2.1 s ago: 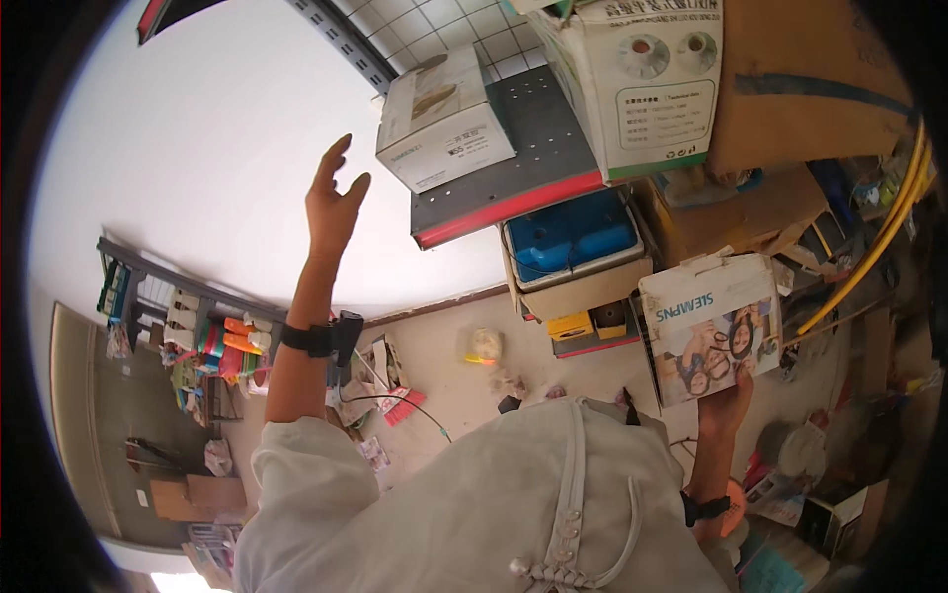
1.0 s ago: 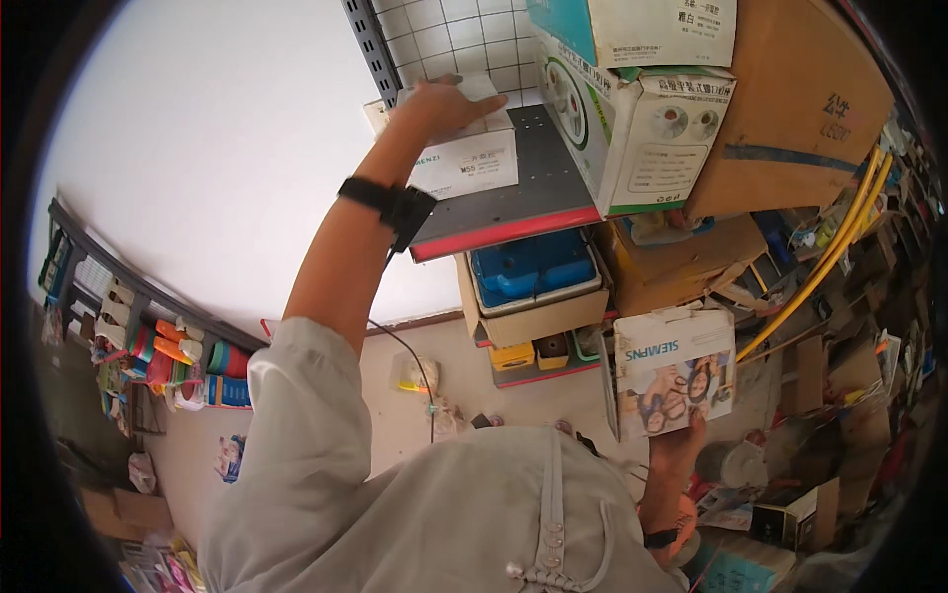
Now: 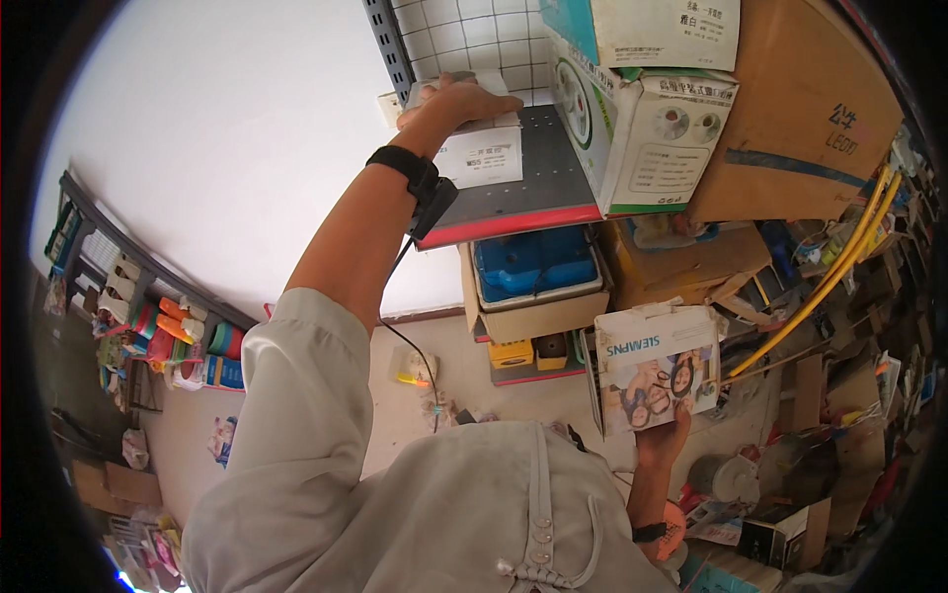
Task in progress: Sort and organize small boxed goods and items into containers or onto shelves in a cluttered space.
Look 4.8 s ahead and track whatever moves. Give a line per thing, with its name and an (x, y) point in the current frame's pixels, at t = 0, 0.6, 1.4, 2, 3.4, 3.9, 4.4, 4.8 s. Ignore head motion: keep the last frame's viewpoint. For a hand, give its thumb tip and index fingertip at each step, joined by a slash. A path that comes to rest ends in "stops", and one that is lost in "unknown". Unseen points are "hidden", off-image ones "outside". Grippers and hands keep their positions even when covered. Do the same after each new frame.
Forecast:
Siemens box with family photo: (658, 368) (658, 364) (646, 364) (639, 366) (589, 321) (594, 304) (599, 294) (607, 280)
white and teal Simenzi box with beige photo: (472, 136) (470, 136) (480, 133) (492, 127) (496, 144) (492, 144) (499, 157) (488, 166)
left hand: (519, 106)/(469, 85) (508, 118)/(482, 78) (525, 105)/(492, 71) (460, 88)/(450, 80) (447, 97)/(444, 91) (450, 94)/(465, 97) (449, 104)/(466, 103) (442, 113)/(459, 109)
right hand: (683, 407)/(672, 378) (684, 401)/(676, 376) (670, 405)/(668, 373) (664, 408)/(662, 375) (656, 384)/(644, 326) (668, 378)/(656, 334) (681, 364)/(646, 323) (693, 351)/(661, 314)

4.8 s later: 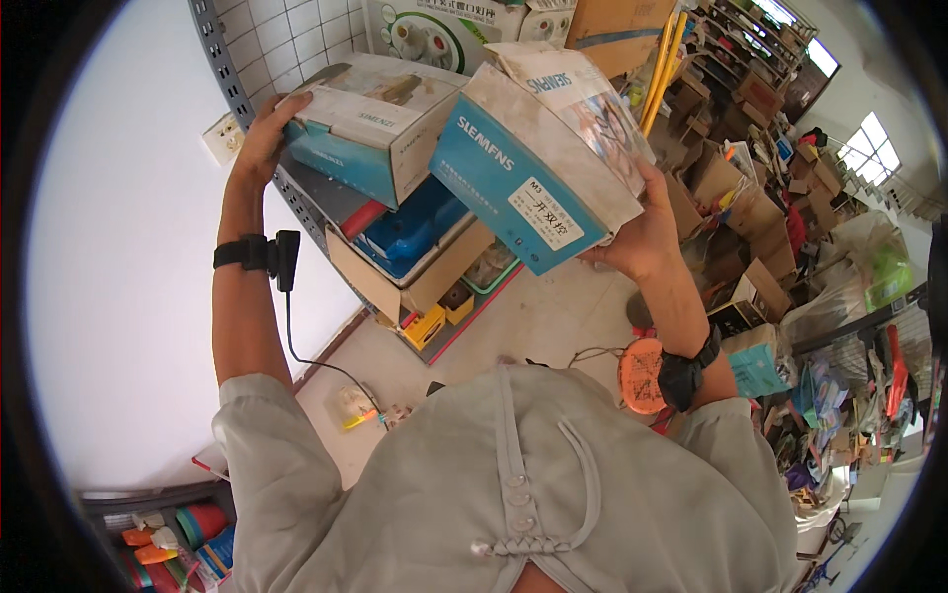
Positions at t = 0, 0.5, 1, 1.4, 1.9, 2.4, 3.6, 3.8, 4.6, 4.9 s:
Siemens box with family photo: (542, 156) (492, 162) (331, 179) (175, 212) (192, 250) (200, 218) (635, 230) (627, 224) (606, 202) (611, 197)
crumpled white rag: hidden hidden hidden (274, 230) (282, 289) (288, 255) hidden hidden hidden hidden
left hand: (304, 94)/(304, 96) (254, 133)/(246, 115) (276, 337)/(233, 251) (142, 365)/(170, 294) (151, 372)/(179, 311) (164, 357)/(180, 299) outside outside outside outside
right hand: (646, 158)/(592, 160) (625, 151)/(571, 132) (526, 84)/(439, 84) (215, 159)/(253, 132) (237, 230)/(276, 198) (253, 191)/(283, 163) (691, 252)/(663, 231) (686, 245)/(658, 227) (675, 214)/(639, 194) (679, 210)/(647, 193)

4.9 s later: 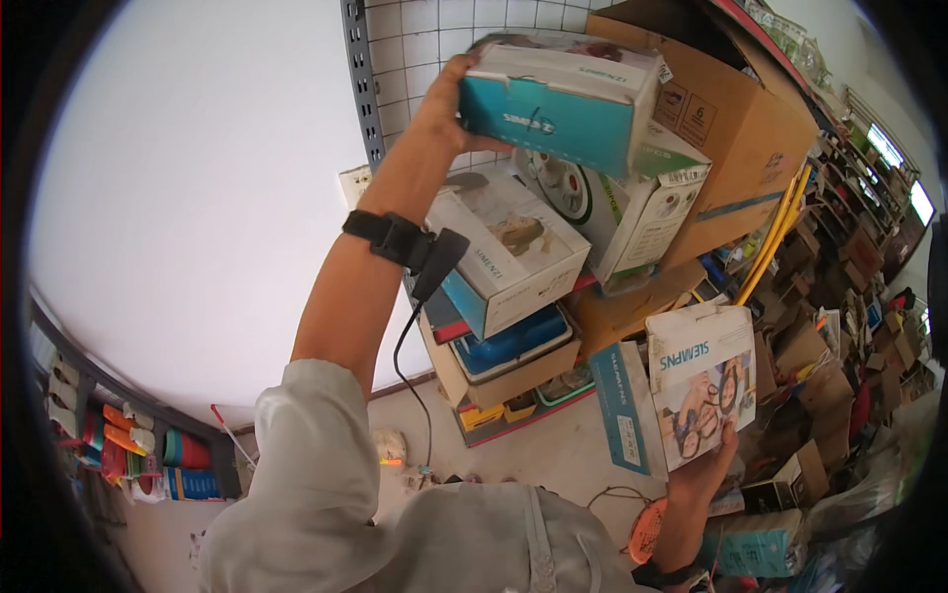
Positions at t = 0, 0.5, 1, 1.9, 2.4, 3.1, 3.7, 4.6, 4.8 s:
Siemens box with family photo: (681, 390) (658, 384) (656, 372) (656, 358) (669, 356) (666, 412) (670, 415) (672, 396) (668, 393)
white and teal Simenzi box with pink photo: (560, 104) (497, 88) (484, 120) (402, 165) (383, 168) (408, 169) (519, 186) (479, 194) (479, 194)
left hand: (482, 55)/(488, 73) (394, 88)/(409, 82) (369, 138)/(390, 108) (369, 147)/(330, 204) (372, 143)/(350, 196) (317, 164)/(360, 168) (449, 102)/(462, 122) (433, 286)/(440, 275) (427, 263)/(424, 242)
right hand: (734, 422)/(716, 393) (721, 414)/(698, 379) (717, 397)/(692, 367) (718, 381)/(688, 354) (725, 399)/(699, 362) (717, 455)/(703, 411) (713, 456)/(704, 424) (715, 433)/(707, 397) (714, 428)/(702, 394)

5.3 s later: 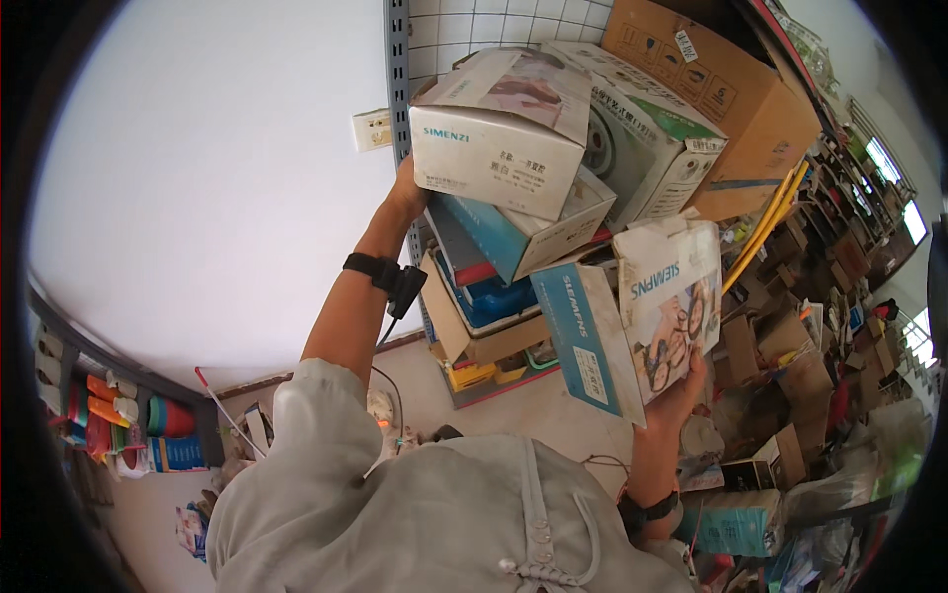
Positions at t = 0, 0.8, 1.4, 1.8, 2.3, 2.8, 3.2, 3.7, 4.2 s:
white and teal Simenzi box with pink photo: (501, 130) (513, 140) (512, 144) (499, 141) (500, 130) (501, 132) (488, 115) (471, 79) (470, 91)
left hand: (432, 145)/(446, 142) (444, 151)/(457, 148) (420, 154)/(434, 153) (416, 193)/(459, 210) (400, 92)/(404, 135) (421, 85)/(438, 117) (407, 88)/(437, 98) (429, 64)/(380, 61) (419, 84)/(398, 82)

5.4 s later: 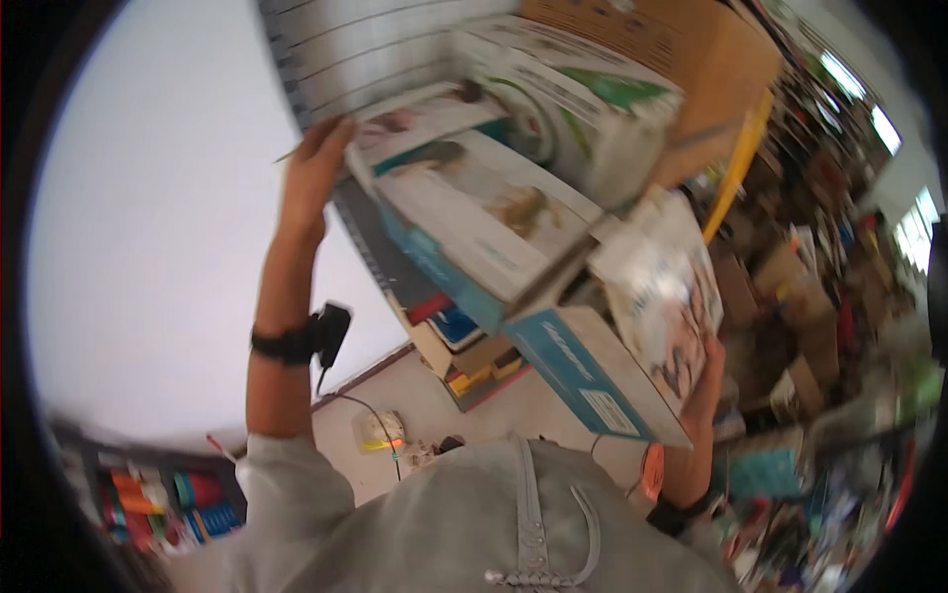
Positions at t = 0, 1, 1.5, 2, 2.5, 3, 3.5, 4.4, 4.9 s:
Siemens box with family photo: (630, 319) (549, 203) (381, 81) (398, 70) stops
white and teal Simenzi box with beige photo: (486, 222) (423, 199) (457, 210) (469, 207) (480, 209) (479, 224) stops
white and teal Simenzi box with pink photo: (427, 122) (398, 155) stops
crumpled white rag: hidden hidden (471, 111) (478, 105) (493, 114) (320, 161) (324, 49) (359, 76) (344, 98)
left hand: (344, 124)/(345, 120) (509, 314)/(505, 271) (523, 313)/(515, 272) (521, 308)/(514, 270) (518, 309)/(516, 262) (325, 182)/(322, 148) (315, 67)/(308, 54) (349, 97)/(345, 74) (338, 63)/(336, 60)
right hand: (713, 331)/(687, 303) (743, 214)/(682, 176) (464, 31)/(473, 67) (469, 35)/(470, 79) (487, 63)/(489, 88) (323, 102)/(330, 132) (359, 52)/(365, 39) (351, 36)/(361, 45) (359, 52)/(366, 47)

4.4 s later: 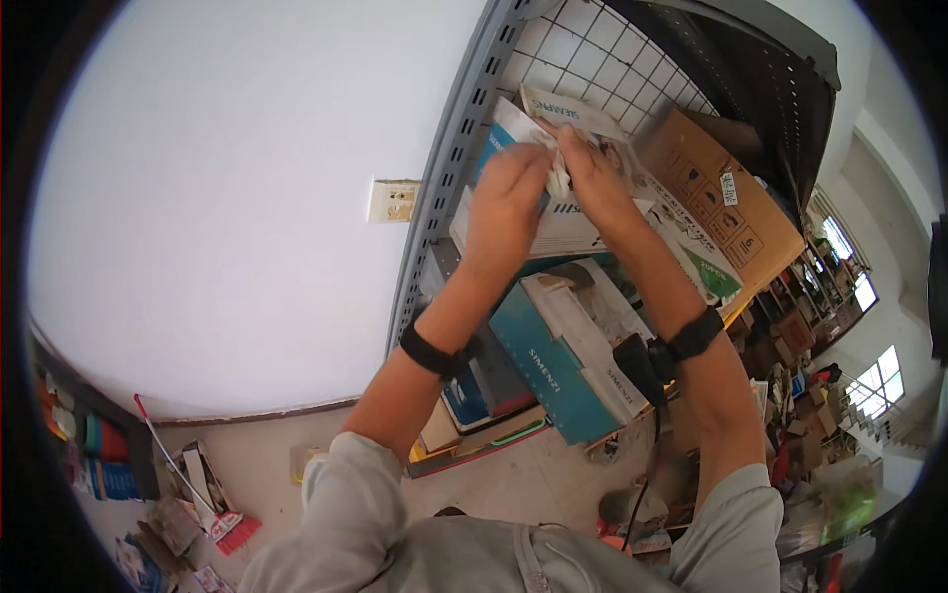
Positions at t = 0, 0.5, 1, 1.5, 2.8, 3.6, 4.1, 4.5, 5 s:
white and teal Simenzi box with beige photo: (575, 348) (575, 348) (575, 348) (575, 348) (582, 368) (569, 386) (553, 334) (549, 337) (570, 328)
crumpled white rag: (558, 175) (525, 181) (496, 188) hidden (482, 416) (457, 414) (463, 279) (455, 309) (483, 306)
left hand: (533, 185)/(550, 165) (509, 128)/(507, 124) (473, 188)/(487, 173) (531, 84)/(526, 76) (482, 407)/(487, 378) (453, 386)/(478, 362) (452, 283)/(462, 255) (440, 294)/(448, 272) (468, 287)/(476, 266)
right hand: (567, 128)/(546, 130) (559, 146)/(549, 135) (554, 146)/(542, 138) (562, 185)/(557, 154) (666, 397)/(637, 374) (630, 457)/(609, 426) (556, 393)/(565, 389) (541, 399)/(555, 396) (544, 393)/(562, 390)

